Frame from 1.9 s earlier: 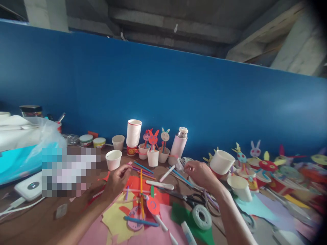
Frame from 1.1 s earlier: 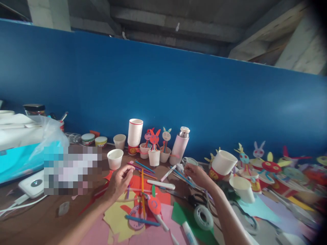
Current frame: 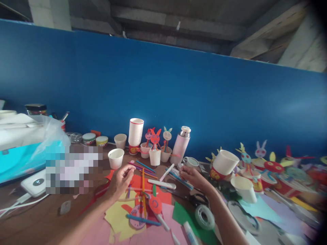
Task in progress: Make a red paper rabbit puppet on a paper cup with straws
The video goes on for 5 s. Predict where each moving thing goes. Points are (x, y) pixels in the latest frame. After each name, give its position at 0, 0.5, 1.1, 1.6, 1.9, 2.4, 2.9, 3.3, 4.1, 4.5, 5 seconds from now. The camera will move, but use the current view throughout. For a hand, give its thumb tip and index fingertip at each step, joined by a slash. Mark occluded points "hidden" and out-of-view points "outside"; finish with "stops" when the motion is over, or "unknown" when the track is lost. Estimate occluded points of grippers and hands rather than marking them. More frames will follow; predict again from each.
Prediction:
thin white tape ring: (181, 169) (178, 171) (175, 169) (174, 174) stops
orange straw: (144, 190) (144, 190) (144, 190) (144, 190) (144, 190) (144, 190) (144, 190) (144, 190) (141, 192) (138, 190) (131, 192)
white marker with pink tip: (167, 172) (164, 172) (160, 171) stops
left hand: (134, 170)/(136, 171) (134, 170)/(136, 171) (134, 170)/(136, 171) (134, 170)/(136, 171) (135, 170)/(136, 171) (132, 168)/(134, 168) (125, 161)/(126, 170) (124, 160)/(125, 170) (119, 158)/(121, 168) (109, 162)/(110, 174) (106, 163)/(107, 175)
right hand: (180, 172)/(183, 178) (182, 168)/(184, 173) (180, 167)/(180, 172) (176, 177)/(175, 178) (172, 177)/(172, 178) (179, 167)/(178, 168) (162, 173)/(163, 177) (147, 171)/(146, 172) (143, 172)/(144, 169) (141, 174)/(144, 171) (144, 180)/(142, 177)

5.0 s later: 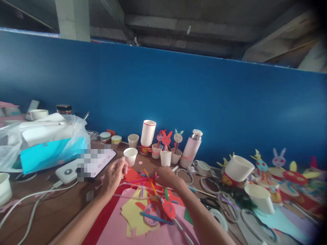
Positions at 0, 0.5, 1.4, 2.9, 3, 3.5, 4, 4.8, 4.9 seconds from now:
white bendy straw: hidden hidden hidden (142, 166) (142, 165) (155, 173) (146, 157) (142, 163) (142, 163)
white bendy straw: hidden hidden hidden (150, 172) (150, 172) (163, 153) (175, 146) (158, 163) (157, 163)
left hand: (124, 159)/(125, 170) (133, 167)/(134, 175) (133, 168)/(133, 176) (135, 169)/(140, 164) (136, 169)/(142, 162) (140, 171)/(142, 174) (147, 173)/(146, 176) stops
right hand: (156, 178)/(154, 176) (175, 186)/(174, 183) (163, 191)/(162, 193) (166, 186)/(164, 190) (166, 186)/(164, 190) (172, 170)/(171, 172) (172, 165)/(171, 169) (153, 188)/(154, 191) (152, 190)/(154, 192)

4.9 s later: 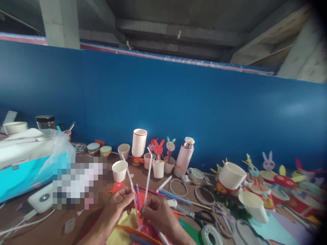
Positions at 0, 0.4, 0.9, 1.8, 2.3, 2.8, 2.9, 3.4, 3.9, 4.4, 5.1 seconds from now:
white bendy straw: (148, 178) (148, 179) (146, 180) (145, 180) (146, 179) (145, 178) (145, 177) (145, 177) (138, 177) stops
left hand: (136, 193)/(134, 199) (136, 194)/(135, 198) (136, 194)/(135, 198) (139, 198)/(136, 199) (140, 197)/(139, 202) (145, 202)/(140, 214) (144, 202)/(140, 214) (143, 204)/(142, 215) (139, 199)/(137, 208) (140, 199)/(140, 207) (142, 199)/(139, 213)
right hand: (142, 211)/(144, 213) (141, 215)/(144, 215) (141, 219)/(144, 218) (139, 219)/(143, 218) (140, 221)/(140, 222) (136, 220)/(139, 225) (136, 220)/(140, 225) (134, 221)/(139, 226) (141, 225)/(135, 229) (141, 221)/(136, 228) (141, 220)/(135, 225)

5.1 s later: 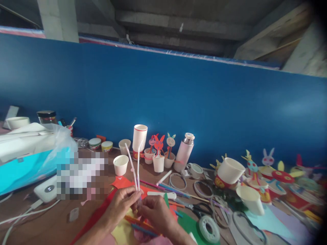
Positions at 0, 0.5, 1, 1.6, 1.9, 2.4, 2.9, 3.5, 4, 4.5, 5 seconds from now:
white bendy straw: (133, 170) (134, 169) (132, 170) (134, 170) (134, 169) (134, 169) (131, 167) (109, 152) (115, 153) (122, 150) (128, 159)
white bendy straw: (138, 169) (137, 168) (136, 168) (138, 170) (139, 170) (139, 169) (137, 167) (118, 151) (124, 152) (132, 150) (135, 159)
white and grey pen: hidden hidden hidden hidden hidden hidden (168, 236) (168, 236) (168, 236) (178, 227) (188, 219)
left hand: (142, 191)/(139, 204) (142, 191)/(142, 200) (139, 188)/(138, 201) (142, 192)/(140, 205) (142, 192)/(139, 204) (143, 193)/(139, 205) (140, 192)/(137, 203) (128, 178)/(127, 188) (132, 183)/(130, 189) (136, 184)/(136, 188) (142, 190)/(141, 195)
right hand: (142, 211)/(136, 215) (141, 209)/(137, 214) (143, 212)/(139, 215) (143, 207)/(144, 215) (143, 207)/(144, 215) (143, 210)/(143, 216) (149, 203)/(147, 208) (170, 186)/(166, 188) (167, 211)/(166, 214) (170, 211)/(173, 215) (179, 203)/(181, 204)

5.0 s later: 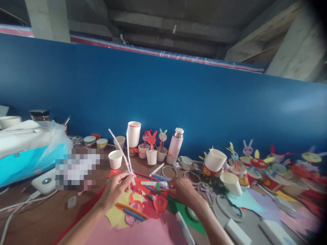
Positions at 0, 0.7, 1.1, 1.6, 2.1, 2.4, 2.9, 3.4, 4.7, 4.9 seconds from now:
white bendy straw: (121, 151) (115, 152) (111, 151) (110, 152) (112, 152) (114, 153) (124, 159) (120, 163) (124, 163) (125, 163)
white bendy straw: (128, 151) (123, 152) (119, 151) (117, 151) (119, 151) (122, 152) (131, 158) (125, 159) (131, 161) (132, 161)
bright pink straw: (145, 177) (145, 177) (145, 177) (145, 177) (144, 174) (149, 160) (134, 168) (130, 173) (130, 171) (130, 171)
left hand: (134, 177)/(134, 182) (130, 178)/(128, 187) (127, 175)/(125, 184) (127, 175)/(125, 183) (128, 175)/(126, 184) (130, 177)/(127, 187) (135, 185)/(135, 192) (136, 185)/(137, 190) unknown
right hand: (169, 189)/(171, 190) (171, 184)/(169, 185) (165, 174)/(164, 177) (156, 176)/(156, 178) (156, 179)/(154, 176) (159, 174)/(157, 175) (139, 191)/(137, 192) (137, 192)/(136, 191) (134, 194)/(140, 194) (133, 194)/(139, 194)

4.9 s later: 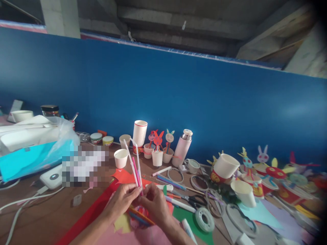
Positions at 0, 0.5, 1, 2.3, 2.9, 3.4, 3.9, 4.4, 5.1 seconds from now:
right hand: (139, 197)/(144, 197) (143, 190)/(143, 201) (140, 196)/(136, 204) (139, 200)/(137, 210) (137, 199)/(136, 212) (141, 196)/(136, 206) (139, 196)/(138, 205) (138, 196)/(137, 206) (139, 200)/(138, 210)

